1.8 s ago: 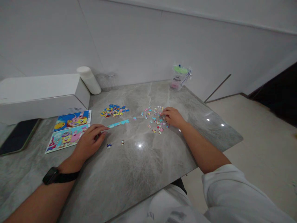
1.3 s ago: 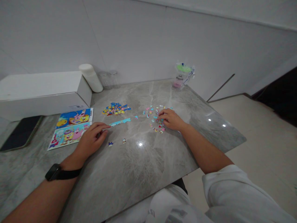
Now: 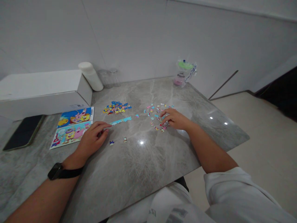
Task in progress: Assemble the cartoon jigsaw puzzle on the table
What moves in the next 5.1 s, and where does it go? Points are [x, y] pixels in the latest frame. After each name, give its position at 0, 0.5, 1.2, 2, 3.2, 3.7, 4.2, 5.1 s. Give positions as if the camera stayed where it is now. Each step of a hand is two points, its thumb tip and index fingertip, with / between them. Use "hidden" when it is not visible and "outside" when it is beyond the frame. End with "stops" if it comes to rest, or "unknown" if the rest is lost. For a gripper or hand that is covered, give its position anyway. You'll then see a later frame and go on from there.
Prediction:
pink puzzle piece: [165, 126] [167, 129] [172, 132] stops
right hand: [168, 121]/[161, 126] [166, 129]/[166, 129] [173, 118]/[171, 118] [164, 123]/[159, 123] [176, 111]/[172, 111] [182, 111]/[178, 111] [180, 114]/[178, 111] [179, 113]/[175, 113]

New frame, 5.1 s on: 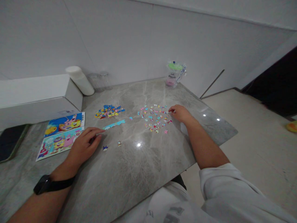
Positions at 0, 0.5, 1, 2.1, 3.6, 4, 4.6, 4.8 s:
red and turquoise puzzle piece: hidden hidden hidden [167, 118] [168, 121] [162, 118] [108, 126] [103, 135]
left hand: [101, 136]/[104, 132] [101, 136]/[105, 133] [100, 136]/[103, 132] [98, 158]/[102, 149] [151, 134]/[153, 130] [131, 129]/[133, 125] [91, 133]/[95, 135] [98, 136]/[100, 137]
right hand: [172, 113]/[169, 113] [171, 114]/[168, 113] [170, 115]/[167, 114] [166, 117]/[165, 116] [169, 125]/[168, 124] [162, 119]/[162, 119] [107, 128]/[111, 123] [103, 138]/[106, 133]

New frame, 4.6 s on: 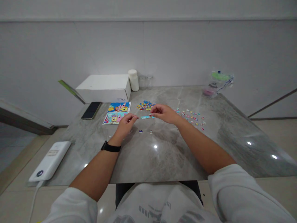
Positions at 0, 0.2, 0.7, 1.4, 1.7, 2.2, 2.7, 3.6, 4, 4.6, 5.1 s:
red and turquoise puzzle piece: [150, 115] [143, 121] [144, 124] [140, 123] stops
turquoise puzzle piece with red mark: hidden hidden hidden hidden hidden hidden [171, 115] [156, 110] [156, 112] [142, 110] [141, 121]
left hand: [137, 116]/[138, 119] [141, 120]/[140, 122] [143, 126]/[143, 128] [140, 125]/[141, 124] [140, 124]/[140, 124] [139, 122]/[140, 121] [137, 120]/[138, 118] [138, 123]/[140, 121] [138, 123]/[140, 122] stops
right hand: [150, 116]/[151, 114] [143, 123]/[145, 121] [146, 121]/[143, 119] [148, 122]/[144, 121] [151, 119]/[148, 118] [177, 116]/[174, 114] [171, 119]/[172, 118] [155, 113]/[156, 110] [155, 114]/[158, 111] [142, 112]/[143, 111] [144, 120]/[142, 120]

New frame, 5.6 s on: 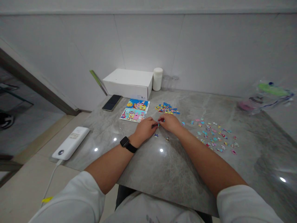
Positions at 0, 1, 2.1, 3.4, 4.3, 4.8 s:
right hand: [160, 122]/[158, 122] [163, 120]/[161, 120] [161, 123]/[159, 123] [164, 117]/[163, 118] [176, 128]/[174, 126] [176, 129]/[173, 127]

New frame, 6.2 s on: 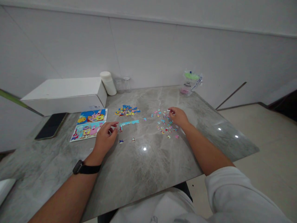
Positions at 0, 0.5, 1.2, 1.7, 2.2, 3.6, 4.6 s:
light blue puzzle piece: hidden hidden [160, 113] [161, 112] [146, 105] [140, 121] [145, 119]
left hand: [116, 129]/[118, 124] [117, 129]/[119, 124] [116, 128]/[119, 124] [115, 128]/[118, 124] [132, 111]/[133, 108] [137, 125]/[138, 123] [139, 126]/[139, 123]
right hand: [171, 114]/[168, 111] [164, 115]/[161, 114] [164, 115]/[161, 113] [164, 116]/[162, 115] [145, 107]/[146, 105] [141, 119]/[140, 119] [146, 116]/[144, 115]

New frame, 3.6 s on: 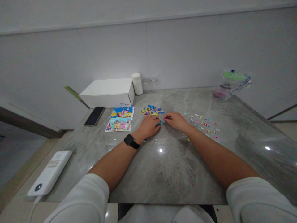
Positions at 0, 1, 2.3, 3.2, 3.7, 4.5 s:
left hand: [160, 126]/[162, 125] [162, 127]/[163, 125] [163, 128]/[162, 125] [150, 115]/[151, 114] [145, 125]/[146, 124] [143, 126]/[144, 123]
right hand: [165, 120]/[164, 121] [170, 118]/[168, 117] [166, 123]/[166, 122] stops

